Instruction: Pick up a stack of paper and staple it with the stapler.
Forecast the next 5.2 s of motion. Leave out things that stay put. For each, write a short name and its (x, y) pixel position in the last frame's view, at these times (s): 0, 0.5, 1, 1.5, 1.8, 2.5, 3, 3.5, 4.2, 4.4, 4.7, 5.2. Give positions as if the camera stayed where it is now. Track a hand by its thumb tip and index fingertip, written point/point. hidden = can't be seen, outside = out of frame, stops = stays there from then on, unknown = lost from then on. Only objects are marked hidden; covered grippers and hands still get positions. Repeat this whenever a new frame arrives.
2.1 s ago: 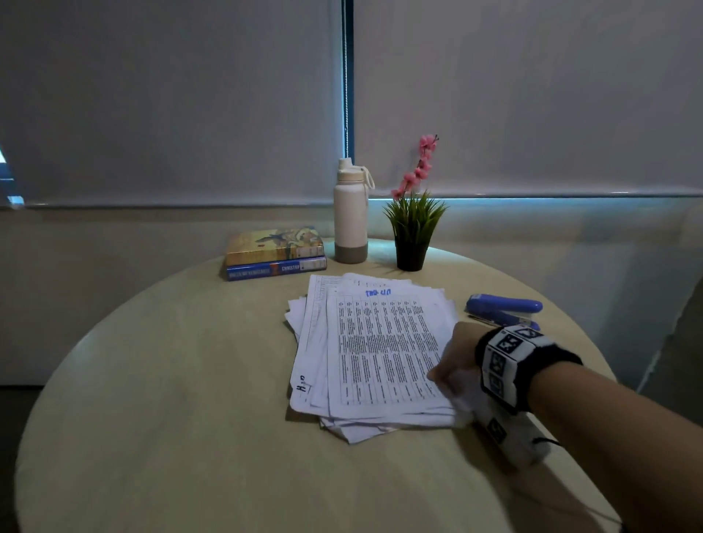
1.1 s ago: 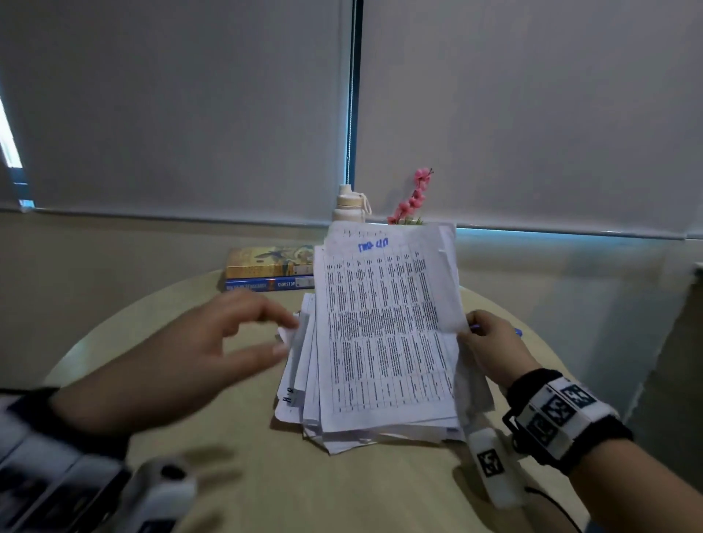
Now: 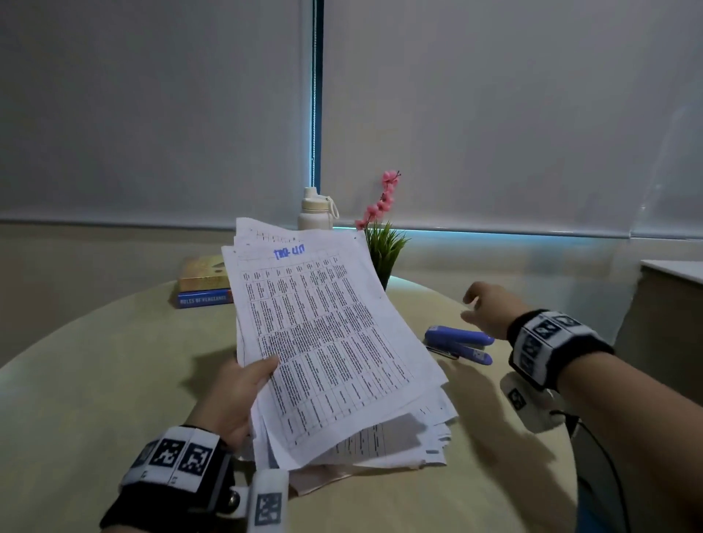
paper stack with blue handwritten title: (327, 339) (333, 335) (344, 316) (397, 369) (400, 409) (385, 409) (389, 423) (384, 416) (359, 338) (364, 345) (379, 373) (351, 418)
blue stapler: (459, 344) (432, 336) hidden hidden hidden (259, 346) (245, 354) (251, 341) (307, 352) (313, 347) hidden (233, 336)
left hand: (277, 359)/(288, 352) (282, 353)/(291, 339) (304, 346)/(313, 330) (267, 296)/(254, 249) (329, 339)/(327, 311) (313, 353)/(314, 338) (318, 365)/(322, 347) (318, 356)/(319, 338) (285, 325)/(287, 304) (274, 327)/(272, 308) (297, 306)/(269, 258) (323, 340)/(320, 319)
right hand: (462, 313)/(464, 303) (439, 344)/(469, 353) (453, 249)/(433, 248) (433, 310)/(449, 297) (401, 332)/(412, 318) (353, 330)/(350, 307) (333, 340)/(336, 320) (323, 335)/(330, 315) (453, 324)/(438, 314) (453, 332)/(452, 324) (441, 322)/(444, 321) (367, 329)/(370, 307)

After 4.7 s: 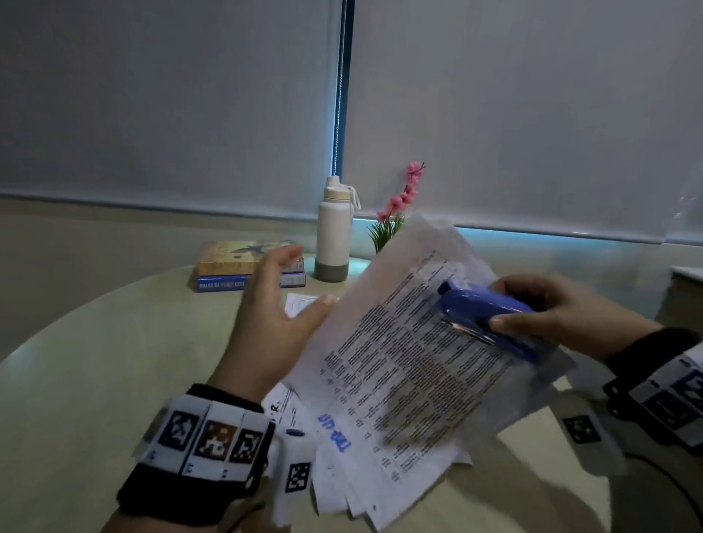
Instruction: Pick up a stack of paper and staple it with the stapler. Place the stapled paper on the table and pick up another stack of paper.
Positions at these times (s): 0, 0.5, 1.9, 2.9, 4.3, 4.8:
paper stack with blue handwritten title: (412, 368) (381, 412) (379, 447) (381, 450) hidden hidden
blue stapler: (489, 319) (366, 312) (313, 360) (308, 356) hidden hidden
left hand: (329, 294)/(301, 243) (353, 331)/(350, 309) (355, 354)/(359, 335) (354, 356)/(357, 338) unknown
right hand: (482, 319)/(483, 317) (402, 322)/(405, 299) (371, 336)/(381, 320) (372, 330)/(364, 304) unknown

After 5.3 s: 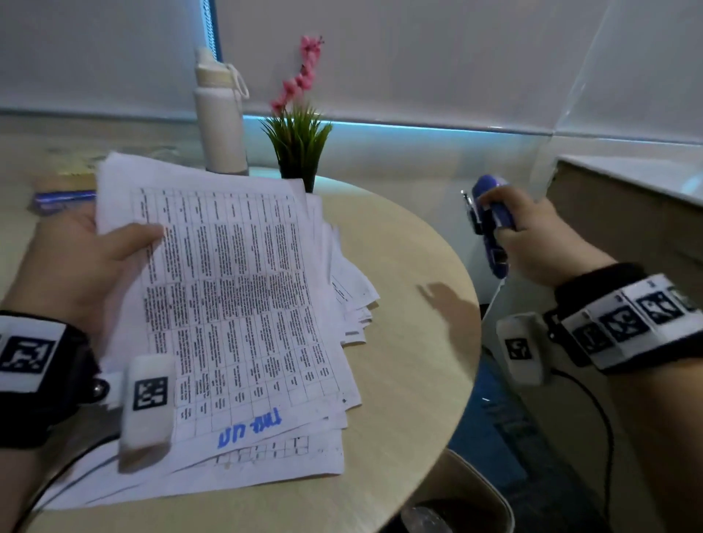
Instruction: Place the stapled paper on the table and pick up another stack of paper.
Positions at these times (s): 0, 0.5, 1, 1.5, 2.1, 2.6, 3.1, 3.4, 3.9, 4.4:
paper stack with blue handwritten title: (220, 302) (240, 311) (270, 307) (268, 182) (261, 236) (256, 260) (272, 262) (276, 275) (288, 270) (274, 303)
blue stapler: (490, 223) (396, 256) (409, 264) hidden hidden hidden hidden hidden hidden hidden
left hand: (151, 218)/(152, 208) (174, 244)/(173, 224) (230, 222)/(225, 182) (187, 220)/(190, 213) (172, 214)/(173, 170) (101, 92)/(77, 32) (113, 106)/(140, 88) (168, 97)/(188, 90) (163, 99)/(188, 96) (156, 193)/(182, 196)
right hand: (501, 227)/(477, 202) (403, 257)/(395, 255) (294, 234)/(288, 226) (344, 236)/(342, 193) (363, 198)/(351, 172) (388, 140)/(366, 115) (386, 138)/(374, 122) outside (288, 35)/(275, 26) (408, 128)/(406, 121)

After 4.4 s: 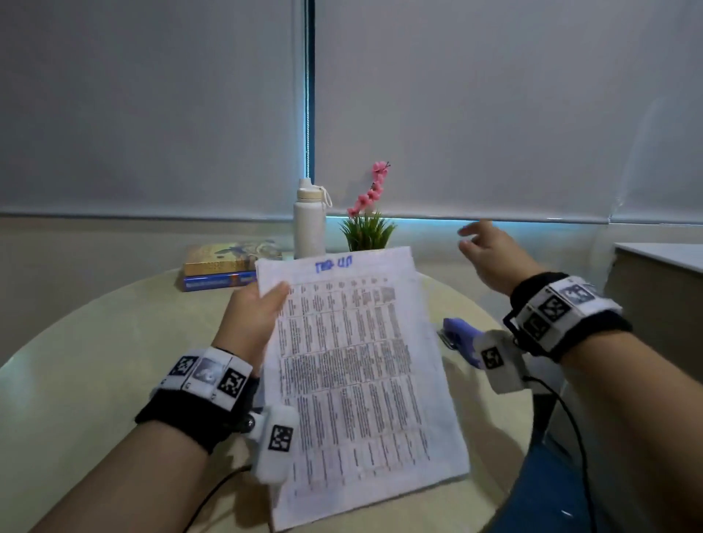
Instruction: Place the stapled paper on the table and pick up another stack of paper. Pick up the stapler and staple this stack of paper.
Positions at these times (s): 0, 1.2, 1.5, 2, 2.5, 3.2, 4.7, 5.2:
paper stack with blue handwritten title: (354, 368) (361, 400) (366, 401) (360, 402) (366, 403) (323, 368) hidden (128, 340)
blue stapler: (465, 341) (323, 240) (304, 263) (291, 269) (317, 257) (473, 341) (480, 353) (480, 353)
left hand: (286, 286)/(300, 288) (306, 310)/(317, 317) (311, 310)/(319, 310) (308, 317)/(312, 329) (319, 329)/(323, 324) (273, 318)/(282, 312) unknown
right hand: (456, 241)/(455, 235) (302, 211)/(307, 225) (285, 231)/(292, 248) (273, 231)/(286, 246) (305, 213)/(311, 231) (463, 341)/(481, 338) unknown

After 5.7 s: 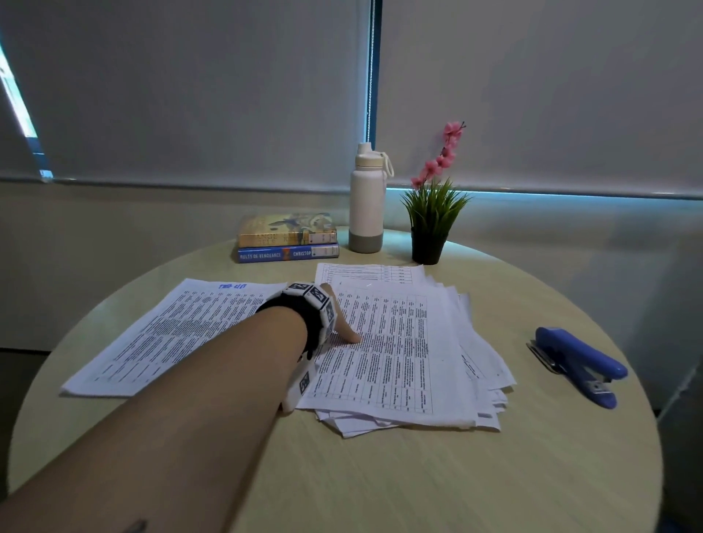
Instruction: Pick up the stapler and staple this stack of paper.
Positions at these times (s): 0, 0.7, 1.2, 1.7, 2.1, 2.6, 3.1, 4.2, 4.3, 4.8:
paper stack marked H.R.: (384, 344) (403, 345) (437, 346) (407, 377) (402, 370) (448, 393) (439, 416) (417, 298) (408, 292) (408, 400)
blue stapler: (578, 364) (578, 364) (578, 364) (578, 364) (566, 337) (453, 299) (452, 300) (614, 359) (587, 371) (549, 364)

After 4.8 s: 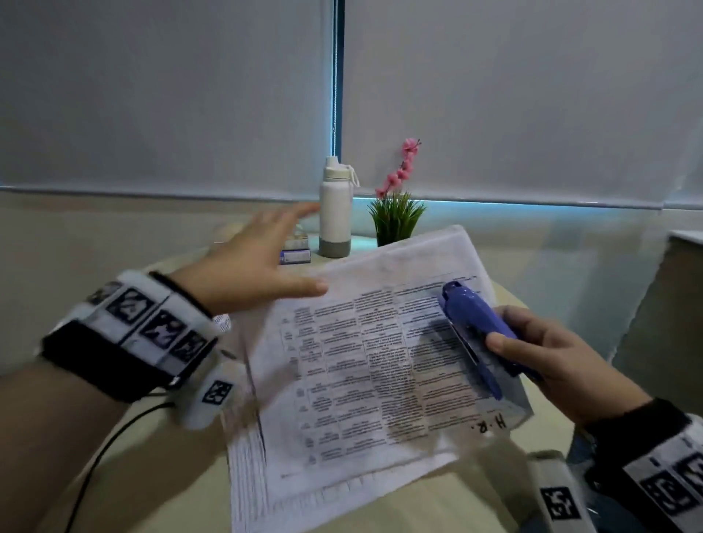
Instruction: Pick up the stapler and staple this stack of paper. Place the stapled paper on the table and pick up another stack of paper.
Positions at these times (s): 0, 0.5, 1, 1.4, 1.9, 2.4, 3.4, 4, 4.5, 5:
paper stack marked H.R.: (379, 368) (390, 392) (395, 400) (387, 396) (383, 406) (372, 401) (326, 376) (329, 375) (332, 374) (337, 383)
blue stapler: (483, 333) (468, 299) (438, 300) (424, 295) (411, 299) (453, 308) outside outside outside (521, 321)
left hand: (332, 293)/(324, 204) (375, 322)/(371, 312) (385, 330)/(385, 316) (392, 332)/(394, 315) (384, 338)/(387, 322) (365, 339)/(366, 320) (284, 367)/(285, 343) unknown
right hand: (498, 345)/(465, 326) (474, 318)/(464, 284) (445, 315)/(436, 285) (429, 320)/(425, 286) (415, 320)/(420, 304) (451, 306)/(462, 279) outside unknown

